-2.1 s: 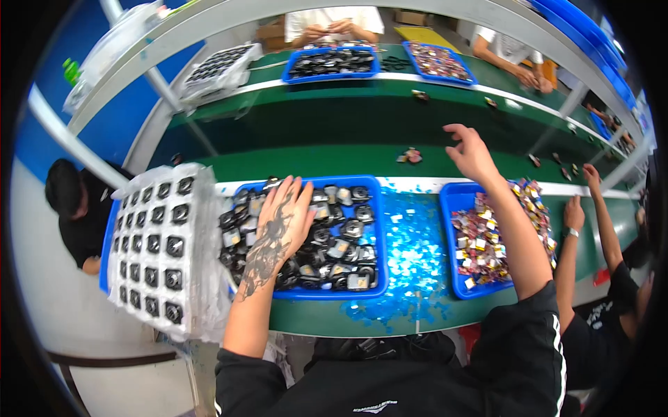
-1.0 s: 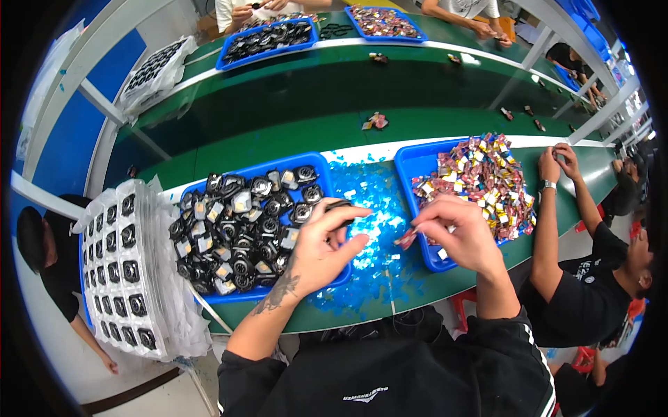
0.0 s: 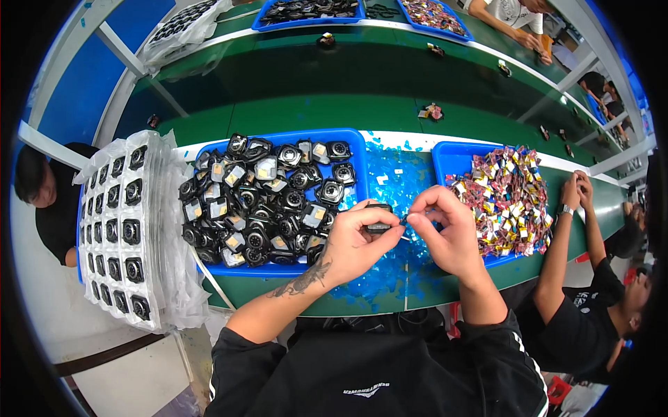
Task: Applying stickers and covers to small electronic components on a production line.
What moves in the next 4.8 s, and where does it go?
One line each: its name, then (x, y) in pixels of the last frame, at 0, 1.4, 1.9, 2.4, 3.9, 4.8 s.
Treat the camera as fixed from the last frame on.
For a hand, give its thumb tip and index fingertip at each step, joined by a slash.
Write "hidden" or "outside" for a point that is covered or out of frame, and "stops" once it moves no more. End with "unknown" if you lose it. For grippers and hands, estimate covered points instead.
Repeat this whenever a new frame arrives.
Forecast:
black watch casing: (378, 218) (390, 202) (392, 202) (393, 205) (390, 224) (404, 219)
red circuit board with battery: (404, 228) (387, 235) (386, 235) (390, 236) (409, 238) (406, 235)
left hand: (398, 232)/(399, 226) (384, 221)/(391, 190) (385, 224)/(388, 189) (385, 225)/(389, 190) (380, 233)/(387, 225) (393, 238)/(401, 213)
right hand: (412, 215)/(416, 210) (393, 216)/(394, 205) (397, 213)/(398, 204) (396, 214)/(397, 205) (411, 237)/(407, 230) (403, 232)/(416, 216)

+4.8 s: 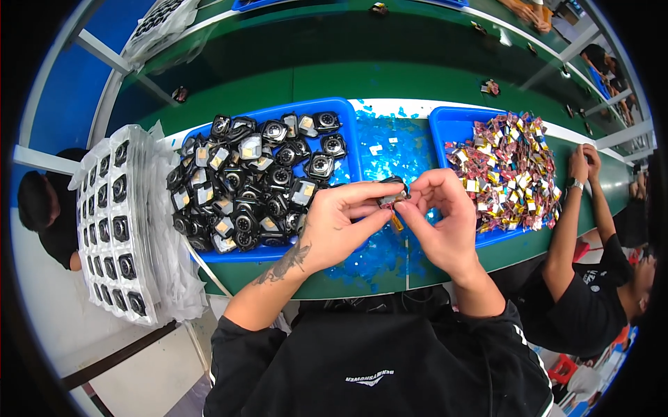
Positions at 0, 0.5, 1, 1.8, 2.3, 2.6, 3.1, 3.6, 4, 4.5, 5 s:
black watch casing: (392, 193) (380, 194) (386, 77) (446, 79) stops
red circuit board with battery: (396, 212) (384, 208) (382, 81) (450, 83) stops
black watch casing: hidden hidden hidden (332, 172) (344, 179) (346, 172) (352, 184) (369, 203) (376, 207) (380, 199) (379, 201)
red circuit board with battery: hidden hidden hidden hidden (493, 145) (511, 146) (501, 158) (414, 228) (406, 239) (409, 231) (409, 229)
left hand: (389, 214)/(397, 186) (387, 209)/(396, 178) (298, 165)/(283, 143) (324, 157)/(329, 150) (350, 172)/(347, 158) (352, 173)/(352, 146) (362, 188)/(370, 174) (404, 235)/(413, 210) (398, 235)/(405, 221) (403, 241)/(400, 226) (398, 236)/(399, 228)
right hand: (400, 207)/(413, 188) (397, 199)/(411, 172) (385, 85)/(394, 71) (469, 145)/(466, 137) (490, 141)/(490, 138) (512, 138)/(511, 137) (508, 154)/(504, 148) (413, 203)/(407, 198) (401, 216)/(393, 210) (414, 221)/(411, 218) (420, 220)/(415, 224)

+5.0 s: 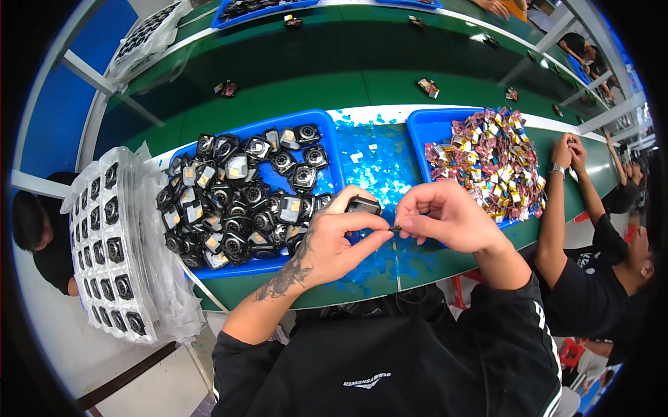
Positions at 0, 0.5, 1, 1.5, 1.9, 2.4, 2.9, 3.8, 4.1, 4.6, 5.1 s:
black watch casing: (363, 206) (360, 206) (358, 195) (357, 185) (364, 185) (365, 184) (373, 190) (360, 197) (364, 197) (366, 210) (376, 204)
red circuit board with battery: (395, 230) (394, 220) (389, 213) (373, 211) (382, 221) (383, 223) (385, 229) (371, 227) (377, 230) (379, 232) (380, 220)
left hand: (385, 239)/(384, 230) (381, 230)/(380, 220) (376, 214)/(379, 202) (357, 196)/(346, 155) (361, 203)/(359, 159) (364, 205)/(365, 164) (364, 210)/(370, 171) (354, 219)/(375, 197) (365, 227)/(378, 201) (365, 237)/(366, 226) (369, 226)/(379, 192)
right hand: (404, 221)/(400, 225) (396, 201)/(395, 189) (385, 207)/(385, 199) (379, 202)/(381, 195) (378, 203)/(379, 197) (375, 198)/(377, 191) (377, 199)/(399, 194) (384, 221)/(379, 206) (387, 229)/(376, 219) (391, 233)/(390, 227) (387, 216)/(398, 199)

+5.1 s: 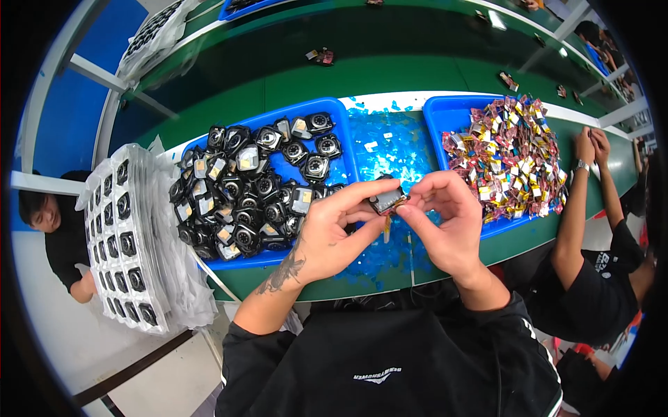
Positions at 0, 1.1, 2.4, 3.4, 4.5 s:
black watch casing: (387, 198) (374, 193) (427, 58) stops
red circuit board with battery: (390, 216) (380, 208) (421, 54) stops
black watch casing: hidden hidden (297, 172) (363, 190) (360, 176)
red circuit board with battery: hidden hidden (465, 141) (389, 200) (403, 193)
left hand: (382, 219)/(392, 185) (386, 205)/(385, 175) (300, 173)/(296, 150) (389, 214)/(385, 208) (364, 186)/(361, 147)
right hand: (400, 210)/(412, 192) (392, 204)/(405, 168) (464, 138)/(466, 130) (392, 194)/(396, 187) (416, 193)/(417, 183)

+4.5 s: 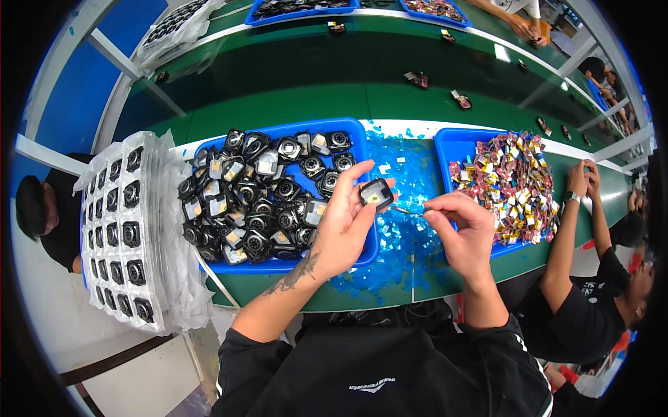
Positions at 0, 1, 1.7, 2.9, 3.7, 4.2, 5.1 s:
black watch casing: (376, 194) (388, 205) (396, 190) (387, 181) (396, 208) (398, 195) (385, 95)
red circuit board with battery: (413, 214) (396, 223) (397, 218) (397, 210) (394, 218) (395, 207) (382, 91)
left hand: (379, 203)/(378, 167) (378, 210)/(384, 190) (386, 212)/(390, 182) (375, 193)/(374, 166) (394, 227)/(402, 214) (393, 219)/(398, 189) (278, 168)/(271, 152)
right hand: (425, 214)/(427, 205) (400, 207)/(402, 198) (398, 206)/(401, 194) (407, 223)/(416, 191) (405, 221)/(417, 204) (402, 212)/(424, 200) (388, 96)/(398, 76)

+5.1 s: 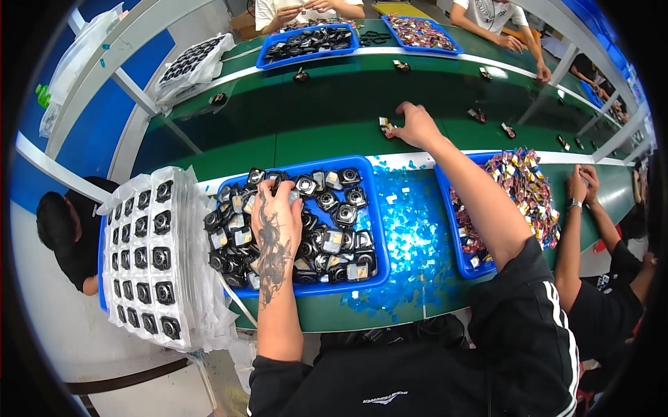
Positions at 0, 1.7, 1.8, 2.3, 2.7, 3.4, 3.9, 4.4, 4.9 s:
black watch casing: (389, 130) (450, 134) stops
red circuit board with battery: (386, 126) (447, 130) stops
black watch casing: hidden (382, 213) (393, 220) (373, 210) (379, 215) (379, 215) (384, 221) (377, 223) (392, 233)
red circuit board with battery: hidden (428, 231) (420, 238) (396, 230) (405, 233) (397, 240) (408, 240) (410, 243) (418, 256)
left hand: (297, 202)/(290, 187) (399, 240)/(404, 227) (415, 247)/(415, 235) (384, 220)/(392, 222) (391, 229)/(397, 226) (388, 226)/(397, 227) (401, 236)/(404, 225) (403, 243)/(396, 235) (410, 255)/(404, 247)
right hand: (392, 131)/(399, 111) (440, 219)/(445, 218) (418, 228)/(423, 226) (425, 212)/(418, 189) (411, 234)/(406, 218) (412, 232)/(415, 224) (419, 230)/(421, 221) (440, 235)/(439, 227) (424, 241)/(417, 225)

